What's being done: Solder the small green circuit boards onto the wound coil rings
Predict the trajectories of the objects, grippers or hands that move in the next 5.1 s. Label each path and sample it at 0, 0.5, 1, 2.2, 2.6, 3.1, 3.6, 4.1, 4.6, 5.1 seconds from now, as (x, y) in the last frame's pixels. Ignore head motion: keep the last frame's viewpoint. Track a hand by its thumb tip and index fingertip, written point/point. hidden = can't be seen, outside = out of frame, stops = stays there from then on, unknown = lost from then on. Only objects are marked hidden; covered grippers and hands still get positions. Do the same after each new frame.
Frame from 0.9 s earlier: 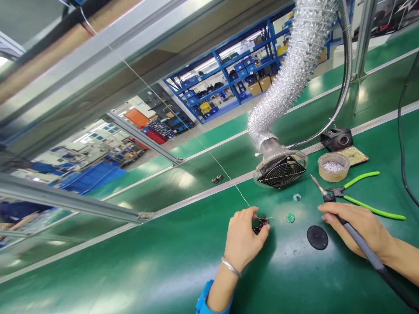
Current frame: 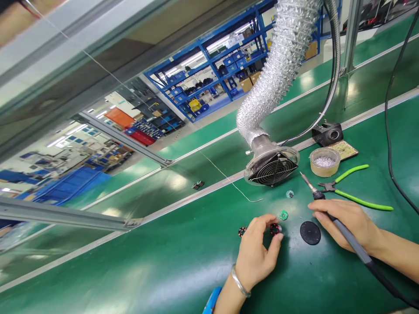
soldering iron: (336, 221) (333, 222) (328, 223) (323, 232) (322, 239) (341, 215) (358, 188) (346, 214) stops
green-handled cutters: (338, 187) (338, 187) (338, 187) (338, 187) (338, 187) (338, 187) (344, 186) (329, 217) stops
red wound coil ring: (275, 230) (308, 233) (311, 229) (308, 230) (305, 227) (308, 230) stops
left hand: (278, 235)/(277, 219) (309, 238)/(315, 233) (309, 240)/(315, 234) (289, 223)/(286, 234) (294, 235)/(296, 240) (289, 222)/(287, 226) (305, 228)/(306, 229) (305, 225)/(306, 232) (305, 225)/(306, 232) (303, 226)/(303, 230)
right hand: (319, 213)/(310, 209) (319, 215)/(309, 212) (323, 221)/(308, 215) (317, 236)/(302, 227) (312, 239)/(301, 240) (323, 212)/(315, 207) (351, 188)/(342, 184) (334, 220)/(330, 216) (337, 221)/(331, 217) (337, 220)/(334, 219)

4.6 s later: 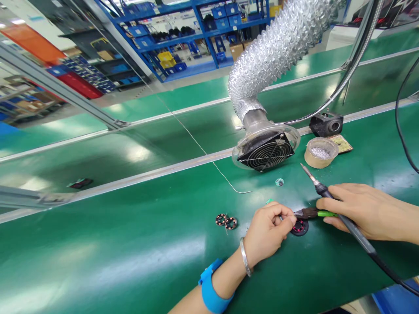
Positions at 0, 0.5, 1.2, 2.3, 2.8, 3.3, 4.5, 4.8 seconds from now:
soldering iron: (340, 213) (339, 213) (340, 220) (360, 223) (355, 234) (349, 239) (317, 216) (327, 215)
green-handled cutters: (323, 213) (322, 212) (322, 221) (336, 217) (335, 230) (329, 235) (336, 186) (336, 186)
small round green circuit board: (280, 182) (280, 182) (280, 182) (280, 182) (280, 182) (280, 182) (291, 202) (297, 208)
left hand: (294, 217)/(293, 225) (291, 218)/(291, 222) (294, 228)/(294, 232) (300, 233)/(305, 227) (295, 227)/(299, 234) (295, 227)/(298, 233) (289, 199)/(282, 194) (289, 218)/(287, 203)
right hand: (328, 216)/(321, 211) (328, 215)/(324, 213) (332, 219)/(331, 224) (342, 220)/(335, 217) (339, 232)/(330, 225) (334, 238)/(325, 232) (303, 212)/(298, 212) (310, 212)/(305, 212)

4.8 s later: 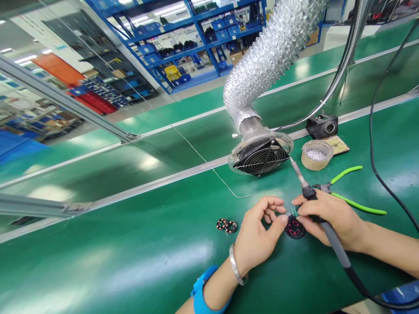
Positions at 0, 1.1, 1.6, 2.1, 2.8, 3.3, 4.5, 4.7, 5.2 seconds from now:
soldering iron: (321, 218) (310, 230) (310, 229) (314, 236) (340, 237) (338, 254) (312, 232) (312, 231) (312, 239)
small round green circuit board: (293, 211) (295, 231) stops
left hand: (285, 221)/(283, 206) (287, 230)/(289, 234) (285, 234)/(286, 238) (286, 232)/(288, 237) (285, 237)/(291, 235) (285, 238)/(292, 234) (288, 238)/(292, 240) (288, 238)/(293, 242) (293, 238)/(288, 239)
right hand: (304, 215)/(298, 215) (303, 232)/(287, 231) (303, 232)/(285, 229) (305, 241)/(289, 237) (339, 246)/(317, 224) (326, 248)/(314, 247) (300, 228)/(286, 225) (300, 228)/(287, 224) (303, 239)/(283, 233)

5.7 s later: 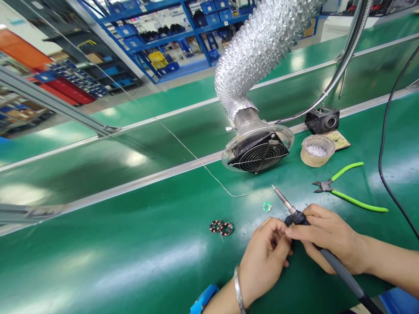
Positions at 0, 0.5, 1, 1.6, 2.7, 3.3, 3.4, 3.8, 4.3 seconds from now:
soldering iron: (316, 241) (332, 234) (351, 248) (355, 244) (356, 243) (350, 227) (344, 223) (320, 229) (315, 235)
left hand: (289, 235)/(288, 241) (286, 235)/(287, 243) (286, 237)/(287, 244) (285, 240)/(288, 245) (284, 237)/(287, 244) (293, 246)/(290, 232) (299, 246)/(291, 229) (295, 243)/(294, 229) (289, 241)/(291, 246)
right hand: (305, 240)/(286, 234) (320, 237)/(300, 224) (332, 250)/(319, 249) (339, 246)/(325, 242) (339, 247)/(327, 247) (330, 225)/(318, 210) (322, 219)/(311, 210) (303, 229)/(294, 224) (303, 235)/(290, 230)

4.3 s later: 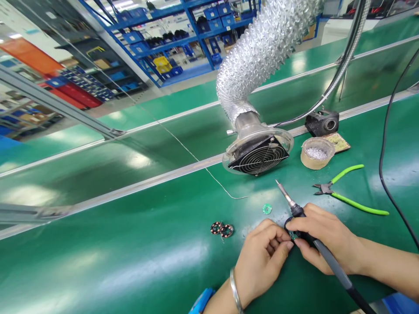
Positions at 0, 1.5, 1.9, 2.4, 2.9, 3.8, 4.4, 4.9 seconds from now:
soldering iron: (314, 238) (350, 251) (349, 253) (347, 254) (364, 227) (387, 193) (389, 213) (411, 167)
left hand: (289, 244)/(290, 249) (286, 240)/(287, 246) (286, 240)/(287, 248) (285, 241)/(287, 248) (284, 241)/(288, 247) (288, 237)/(286, 241) stops
right hand: (303, 237)/(290, 233) (336, 253)/(314, 242) unknown

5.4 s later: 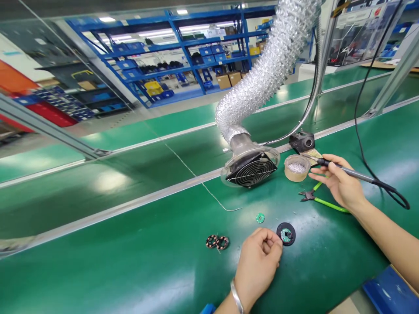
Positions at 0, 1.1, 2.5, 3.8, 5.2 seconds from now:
soldering iron: (340, 169) (307, 227) (308, 230) (305, 223) (297, 226)
red wound coil ring: (286, 236) (290, 234) (293, 257) (285, 271) (285, 271)
small round green circuit board: (286, 235) (290, 233) (294, 256) (285, 271) (285, 271)
copper wound coil ring: (223, 243) (223, 243) (223, 243) (283, 235) (284, 234)
left hand: (280, 244)/(280, 248) (284, 240)/(288, 243) (300, 266)/(293, 266) (286, 242)/(286, 233) (259, 226)/(265, 228)
right hand: (329, 165)/(325, 158) (296, 238)/(286, 228) (303, 233)/(286, 228) (300, 226)/(287, 222) (290, 238)/(279, 225)

